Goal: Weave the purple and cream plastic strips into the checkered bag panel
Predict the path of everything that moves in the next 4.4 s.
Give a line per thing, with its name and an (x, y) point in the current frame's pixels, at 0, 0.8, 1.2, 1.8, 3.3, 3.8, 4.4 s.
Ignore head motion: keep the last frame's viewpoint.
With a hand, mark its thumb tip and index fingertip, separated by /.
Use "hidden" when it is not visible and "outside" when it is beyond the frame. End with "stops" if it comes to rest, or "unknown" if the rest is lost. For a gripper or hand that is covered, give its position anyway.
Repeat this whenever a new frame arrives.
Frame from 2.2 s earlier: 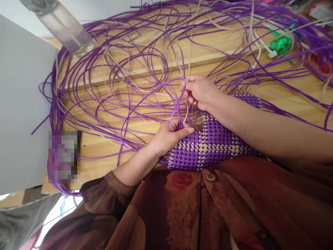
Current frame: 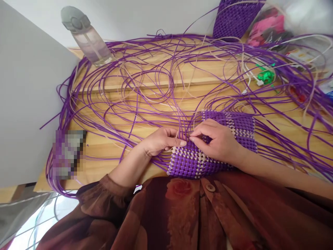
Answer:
long purple plastic weaving strip: (188, 134) (185, 126) (189, 128) (187, 129) (188, 127) (196, 133) (184, 120)
left hand: (187, 145)/(187, 143) (190, 147)/(189, 142) (192, 147)/(190, 143) (196, 148)/(192, 142) (191, 145)/(190, 141) (190, 144)/(186, 142) (193, 144)/(191, 137)
right hand: (194, 138)/(194, 140) (194, 136)/(187, 135) (193, 135)/(196, 138) (188, 138)/(187, 137) (187, 135)/(186, 133) (194, 134)/(197, 138) (180, 129)/(186, 128)

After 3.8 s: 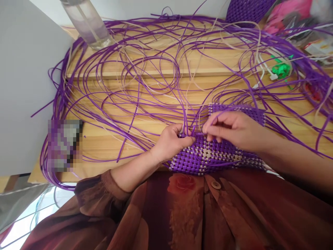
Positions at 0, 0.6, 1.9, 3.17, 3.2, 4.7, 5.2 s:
long purple plastic weaving strip: (204, 128) (191, 114) (195, 133) (198, 134) (198, 134) (194, 127) (196, 123)
left hand: (196, 140)/(192, 137) (199, 140)/(197, 132) (199, 138)/(195, 134) (203, 132)/(195, 134) (204, 132)/(195, 135) (204, 136)/(196, 136) (202, 137)/(195, 135)
right hand: (202, 129)/(205, 134) (186, 123)/(193, 122) (200, 134)/(198, 134) (203, 135)/(204, 139) (203, 136)/(204, 140) (198, 128)/(199, 130) (213, 137)/(211, 138)

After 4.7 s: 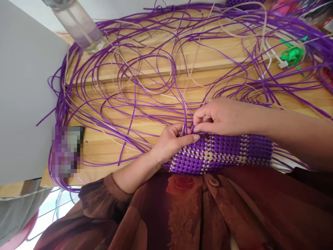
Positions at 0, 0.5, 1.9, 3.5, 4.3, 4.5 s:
long purple plastic weaving strip: (193, 127) (194, 123) (187, 130) hidden hidden (171, 91)
right hand: (197, 128)/(198, 130) (211, 138)/(210, 139) (192, 129)/(187, 128) unknown

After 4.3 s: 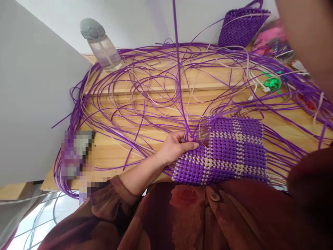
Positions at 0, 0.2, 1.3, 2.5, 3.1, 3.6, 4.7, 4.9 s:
long purple plastic weaving strip: hidden (178, 105) (170, 120) (181, 119) (179, 129) (181, 128) (165, 140) (164, 141)
left hand: (200, 144)/(194, 145) (202, 145)/(193, 146) (201, 145)/(199, 140) (201, 144)/(195, 147) (197, 140)/(194, 138) (195, 142)/(191, 137) (183, 143)/(176, 154) (180, 145)/(174, 154)

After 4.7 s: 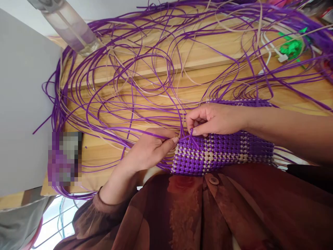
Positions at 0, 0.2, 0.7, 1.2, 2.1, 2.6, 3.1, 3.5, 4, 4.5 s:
long purple plastic weaving strip: (159, 136) (158, 137) (159, 138) (174, 136) (173, 138) (191, 140) (194, 144) (196, 148) (196, 147) (196, 120)
left hand: (179, 139)/(172, 150) (177, 141)/(170, 151) (178, 145)/(169, 154) (192, 143)/(185, 133) (193, 138)/(183, 140) (195, 139)/(181, 140) (193, 139)/(183, 140) (194, 139)/(183, 138) (196, 139)/(189, 139) (195, 138)/(191, 137)
right hand: (194, 133)/(193, 134) (193, 132)/(190, 135) (197, 139)/(190, 140) (198, 139)/(193, 138) (191, 132)/(192, 134) (198, 150)/(196, 148) (203, 157)/(201, 156) (199, 156)/(204, 160) (195, 154)/(202, 159) (192, 130)/(194, 132)

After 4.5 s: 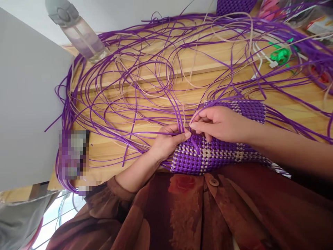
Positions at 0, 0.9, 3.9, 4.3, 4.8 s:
purple and cream checkered woven panel: (220, 140) (218, 141) (218, 131) (216, 135) (215, 138)
long purple plastic weaving strip: (195, 118) (193, 93) hidden (181, 127) (189, 107)
left hand: (194, 134)/(190, 134) (197, 133)/(191, 135) (190, 137)/(184, 135) stops
right hand: (191, 128)/(192, 130) (183, 95)/(186, 107) unknown

